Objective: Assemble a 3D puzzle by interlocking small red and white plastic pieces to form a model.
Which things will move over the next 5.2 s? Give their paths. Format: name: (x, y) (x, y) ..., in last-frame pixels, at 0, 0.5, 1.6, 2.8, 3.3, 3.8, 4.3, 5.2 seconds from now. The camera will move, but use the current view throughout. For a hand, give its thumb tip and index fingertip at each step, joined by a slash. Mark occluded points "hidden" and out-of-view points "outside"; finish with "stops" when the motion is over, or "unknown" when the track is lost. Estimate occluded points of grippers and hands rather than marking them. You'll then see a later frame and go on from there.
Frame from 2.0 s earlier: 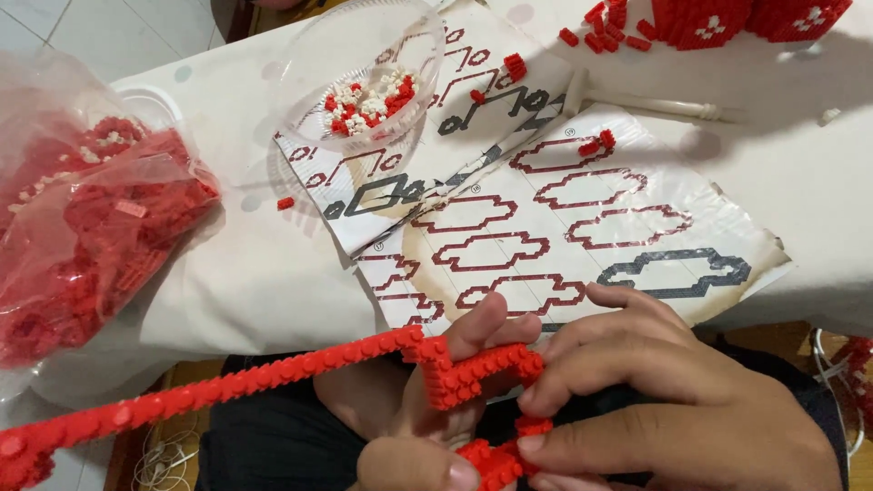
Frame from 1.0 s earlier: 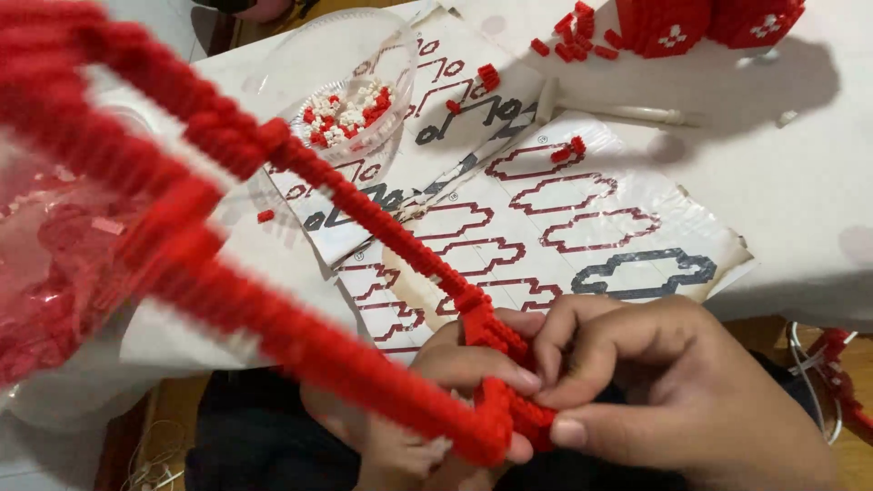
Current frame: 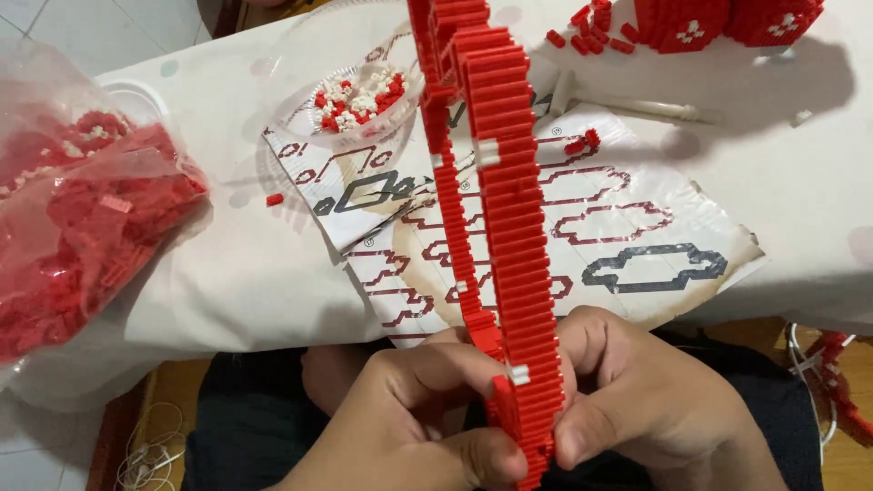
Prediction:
red interlocking-brick loop frame: (507, 225) (460, 213) (508, 222) (304, 262) (410, 243) (329, 241) (530, 282) (536, 243)
left hand: (525, 458)/(521, 405) (509, 401)/(523, 365) (521, 416)/(534, 361) (520, 429)/(523, 374) (537, 424)/(551, 368) (389, 389)/(443, 354) unknown
right hand: (560, 450)/(560, 432) (531, 402)/(535, 383) (544, 423)/(545, 404) (536, 414)/(534, 396) (555, 420)/(573, 420) (581, 397)/(579, 331) (721, 217)/(679, 187) (694, 259)/(681, 283)

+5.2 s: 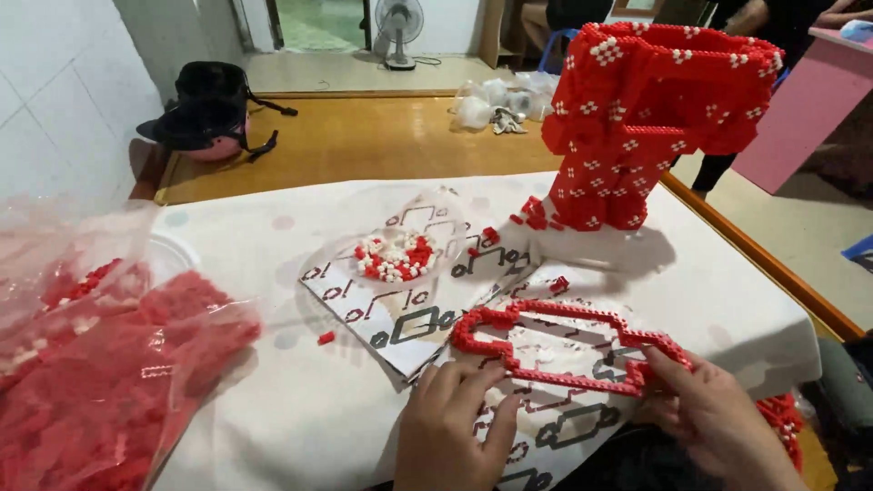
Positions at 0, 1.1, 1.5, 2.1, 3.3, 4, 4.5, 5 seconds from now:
red interlocking-brick loop frame: (566, 348) (564, 388) (572, 379) (571, 377) (599, 391) (597, 423) (583, 412) (593, 402)
left hand: (516, 395)/(503, 362) (594, 446)/(538, 360) (586, 449)/(541, 355) (589, 439)/(538, 358) (575, 422)/(541, 327) (525, 363)/(515, 326) (510, 332)/(510, 332) (511, 332)/(514, 339)
right hand: (653, 350)/(648, 368) (545, 331)/(540, 320) (512, 325)/(518, 326) (522, 323)/(524, 320) (611, 275)/(610, 249) (569, 331)/(563, 303) (519, 350)/(518, 341) (526, 347)/(523, 339)

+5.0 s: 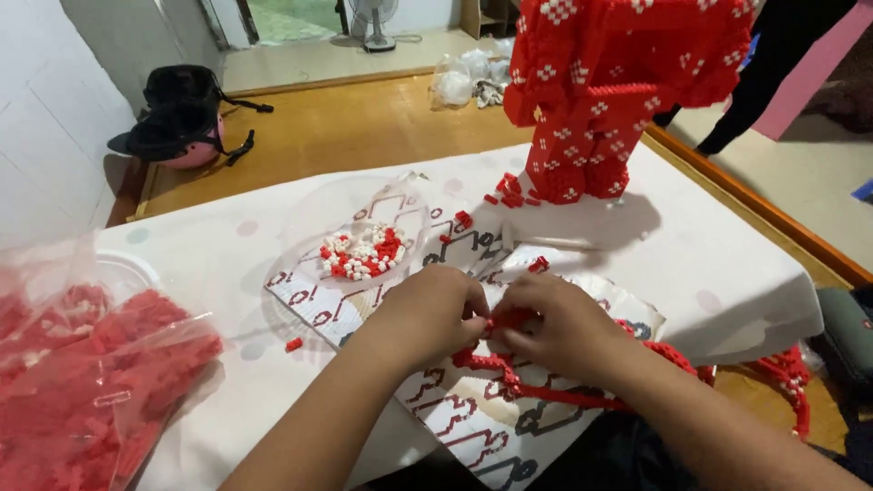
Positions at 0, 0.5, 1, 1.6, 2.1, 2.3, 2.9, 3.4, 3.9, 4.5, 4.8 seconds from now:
red interlocking-brick loop frame: (566, 389) (570, 391) (563, 390) (558, 391) (553, 393) (555, 393) (557, 393) (557, 393) (542, 421) (534, 443) (522, 471)
left hand: (475, 324)/(482, 331) (475, 326)/(477, 332) (456, 325)/(466, 329) (463, 332)/(461, 349) (458, 337)/(461, 350) (464, 333)/(468, 338) (466, 334)/(468, 337) (465, 337)/(471, 332) (520, 403)/(509, 350) outside/(527, 420) outside/(534, 437)
right hand: (497, 337)/(493, 329) (491, 335)/(503, 330) (495, 331)/(507, 330) (490, 330)/(482, 324) (486, 333)/(489, 326) (487, 328)/(492, 328) (484, 330)/(489, 331) (490, 329)/(494, 333) (523, 378)/(528, 367) (544, 462)/(528, 435) (527, 464)/(519, 462)

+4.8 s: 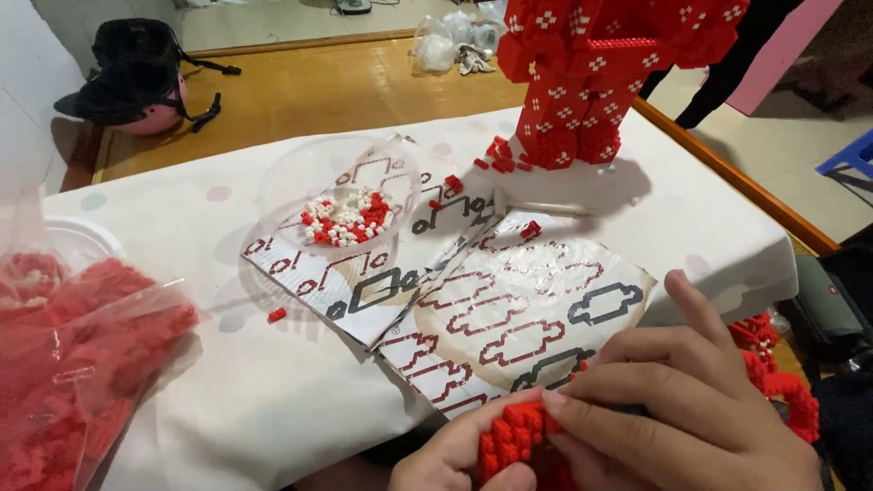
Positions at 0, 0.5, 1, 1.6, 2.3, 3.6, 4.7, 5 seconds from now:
red interlocking-brick loop frame: (539, 430) (528, 426) (529, 434) (535, 437) (575, 414) (597, 408) (519, 448) (514, 448)
left hand: (532, 477)/(545, 397) (529, 471)/(543, 394) (532, 471)/(547, 393) (536, 479)/(548, 397) (530, 444)/(533, 411) outside/(532, 423) (526, 470)/(532, 410) (526, 462)/(533, 411)
right hand: (549, 422)/(539, 420) (564, 421)/(558, 418) (558, 432)/(551, 427) (564, 438)/(552, 436) (520, 439)/(707, 273) (584, 423)/(762, 303) (545, 425)/(701, 252) (546, 430)/(693, 244)

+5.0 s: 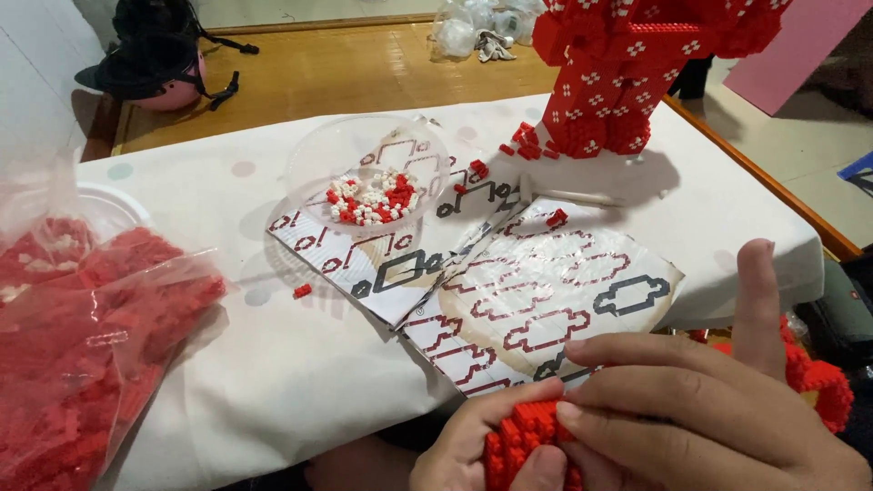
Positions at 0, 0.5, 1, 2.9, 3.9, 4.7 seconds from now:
red interlocking-brick loop frame: (548, 430) (556, 426) (545, 425) (599, 452) (555, 438) (629, 356)
left hand: (557, 445)/(562, 396) (558, 465)/(558, 398) (555, 449)/(556, 394) outside/(552, 446) (554, 455)/(541, 402) (538, 303)/(532, 295)
right hand: (586, 412)/(753, 229) (581, 408)/(749, 235) (573, 395)/(733, 234) unknown

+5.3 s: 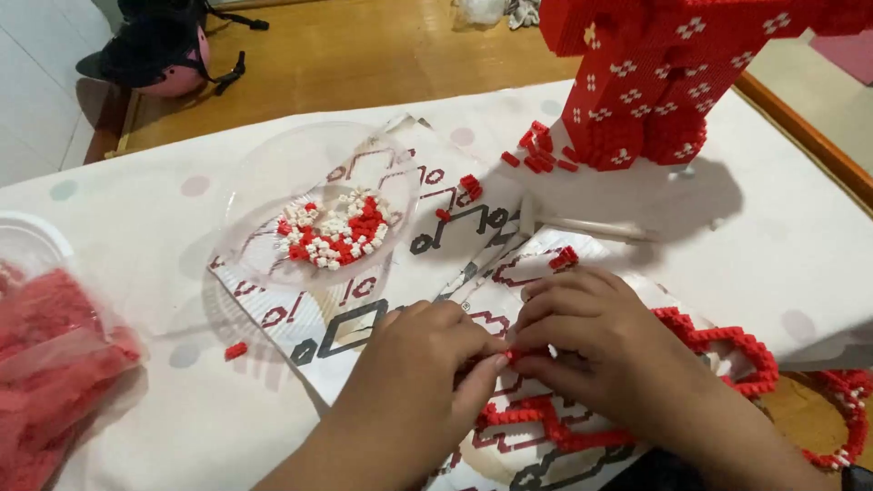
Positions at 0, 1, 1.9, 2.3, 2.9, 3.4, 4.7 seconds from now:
red interlocking-brick loop frame: (607, 423) (650, 360) (661, 370) stops
left hand: (497, 364)/(507, 351) (503, 363)/(479, 365) (498, 362)/(478, 376) (466, 375)/(468, 378) (496, 366)/(476, 374) (499, 359)/(475, 373) (495, 374)/(487, 320)

